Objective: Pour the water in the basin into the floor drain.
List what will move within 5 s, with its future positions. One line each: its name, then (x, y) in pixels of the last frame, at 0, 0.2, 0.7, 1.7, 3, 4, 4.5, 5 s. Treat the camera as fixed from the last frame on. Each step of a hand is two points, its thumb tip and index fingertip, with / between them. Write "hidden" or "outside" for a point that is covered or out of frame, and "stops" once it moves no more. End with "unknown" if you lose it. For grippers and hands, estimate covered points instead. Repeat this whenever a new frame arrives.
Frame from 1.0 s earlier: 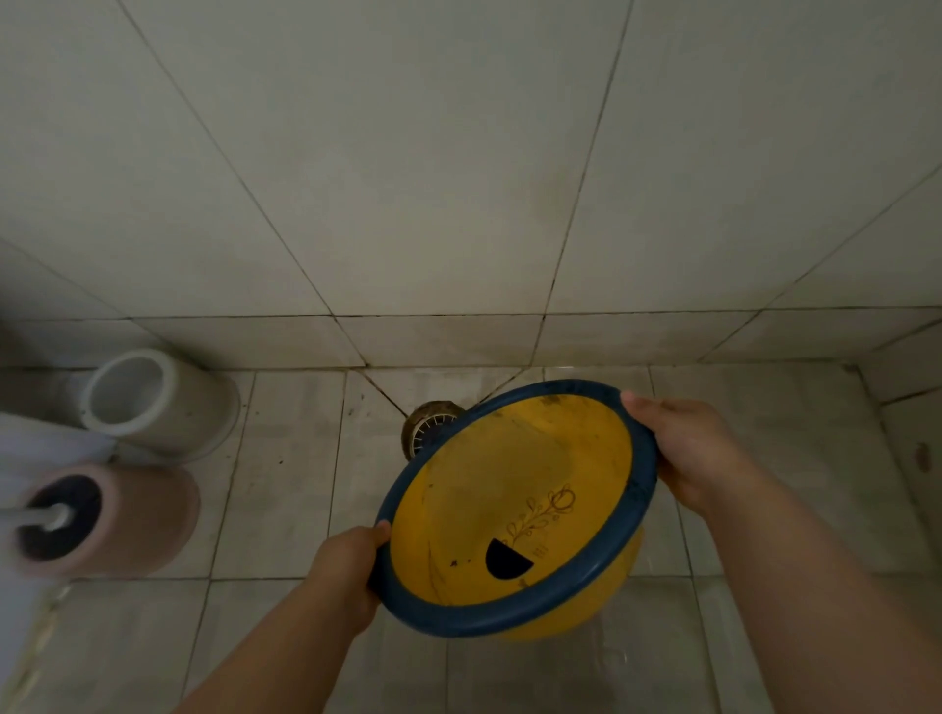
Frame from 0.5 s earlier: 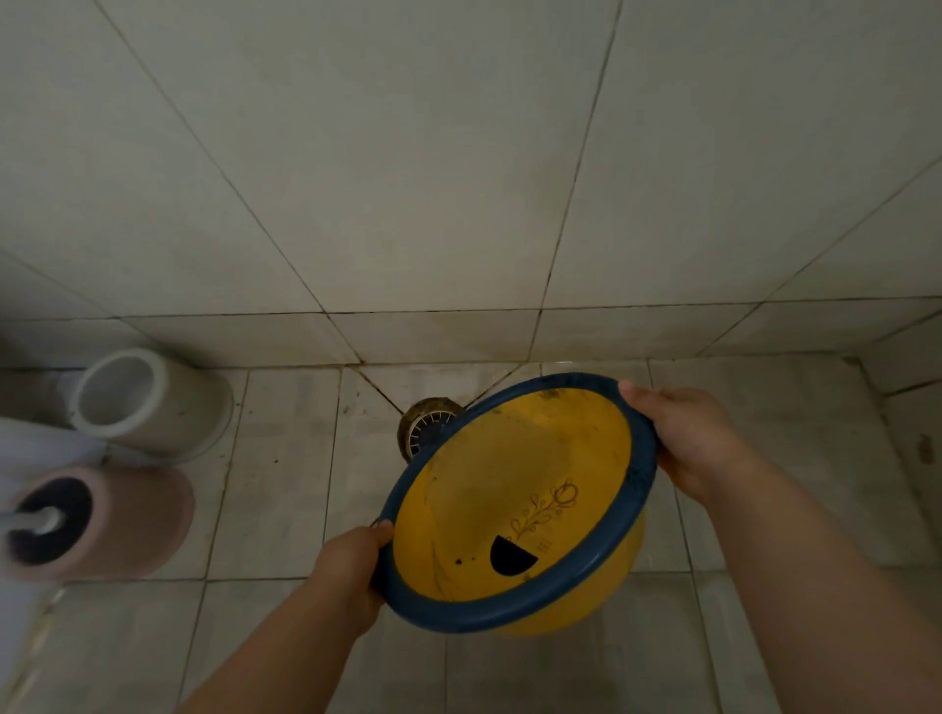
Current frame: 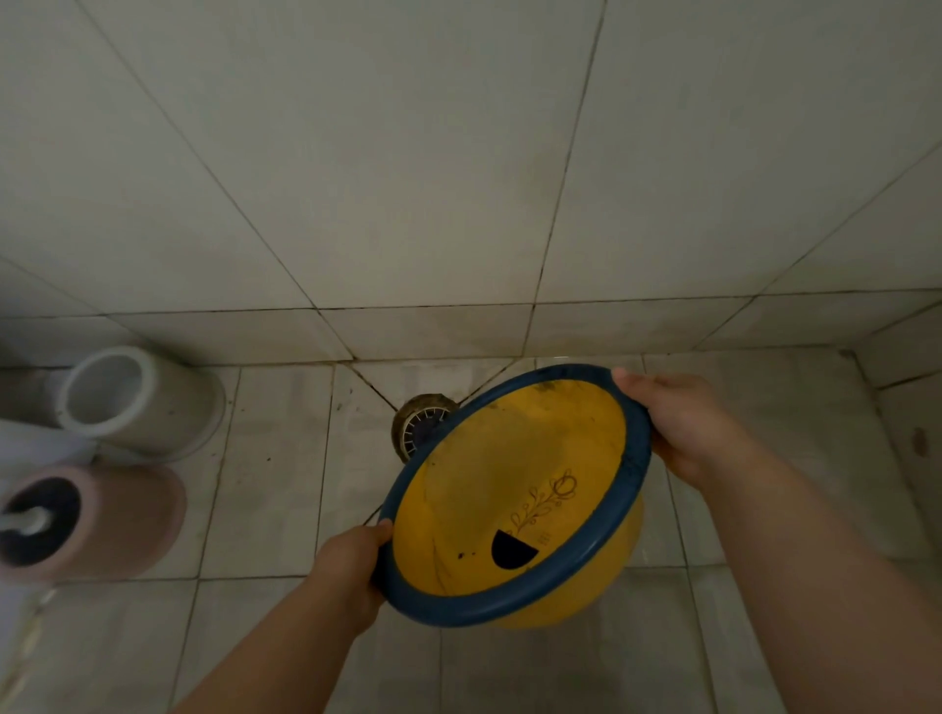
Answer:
yellow basin with blue rim: (514, 498) (517, 498) (521, 500) (522, 498) (516, 488) (514, 482) (518, 479) (521, 475)
left hand: (396, 526)/(403, 532) (398, 528)/(405, 532) (402, 531)/(409, 533) (406, 532)/(415, 538) (406, 534)/(415, 544) (412, 529)/(430, 538) stops
right hand: (609, 371)/(597, 386) (610, 369)/(601, 386) (615, 370)/(606, 389) (619, 357)/(602, 375) (599, 347)/(588, 369) (587, 338)/(585, 353) (589, 333)/(587, 345) (588, 326)/(588, 347)

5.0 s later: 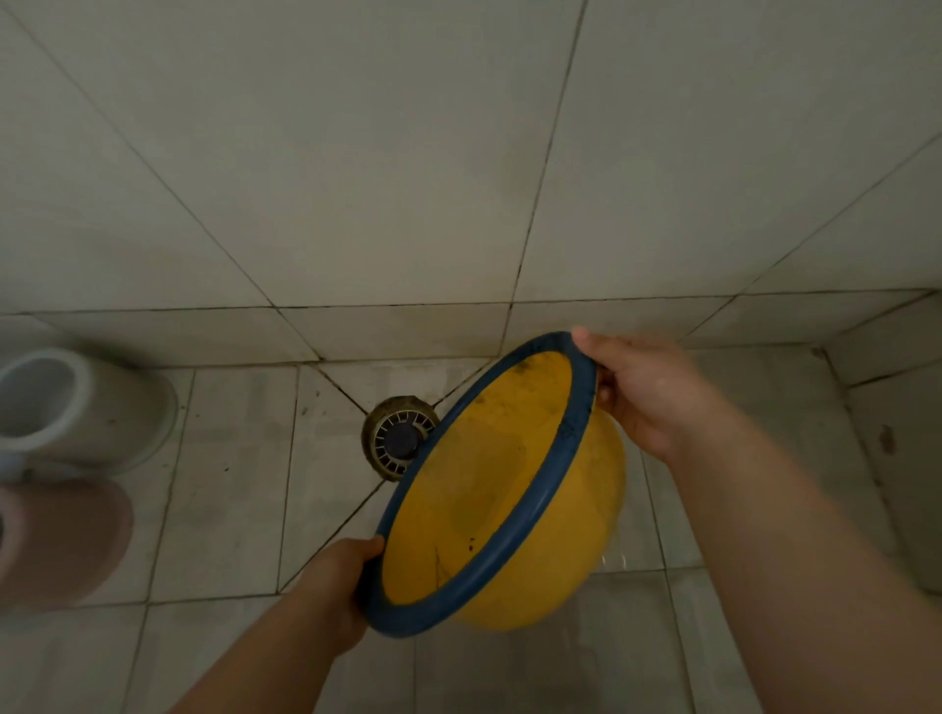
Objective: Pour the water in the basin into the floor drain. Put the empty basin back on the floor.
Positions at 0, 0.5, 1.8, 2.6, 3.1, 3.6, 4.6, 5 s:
yellow basin with blue rim: (497, 486) (503, 482) (494, 471) (493, 470) (481, 474) (487, 460) (515, 470) (593, 467)
left hand: (388, 542)/(408, 551) (394, 542)/(412, 551) (397, 541)/(421, 550) (395, 557)/(403, 572) unknown
right hand: (567, 328)/(567, 351) (572, 317)/(575, 342) (537, 291)/(548, 324) (503, 272)/(523, 305) (460, 261)/(480, 292) (488, 267)/(492, 294) (662, 387)/(638, 378) (753, 403)/(727, 386)

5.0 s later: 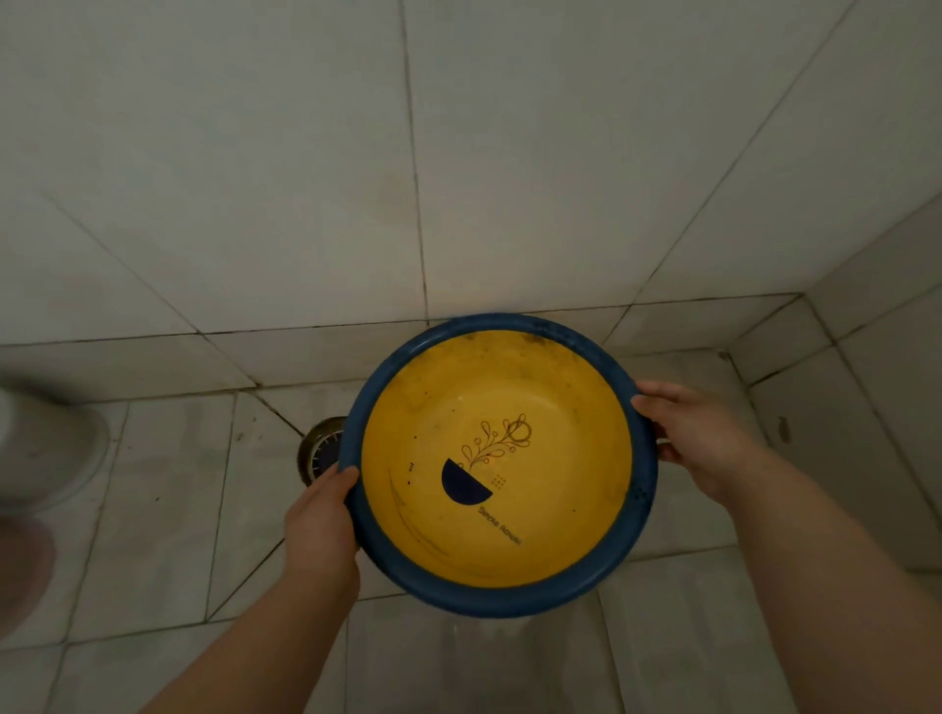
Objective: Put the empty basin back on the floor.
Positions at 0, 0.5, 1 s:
yellow basin with blue rim: (499, 464) (588, 460) (586, 471)
left hand: (359, 469)/(362, 455) (455, 453)/(459, 443) (463, 461)/(468, 449)
right hand: (634, 396)/(614, 383) (718, 424)/(700, 408) (710, 454)/(697, 436)

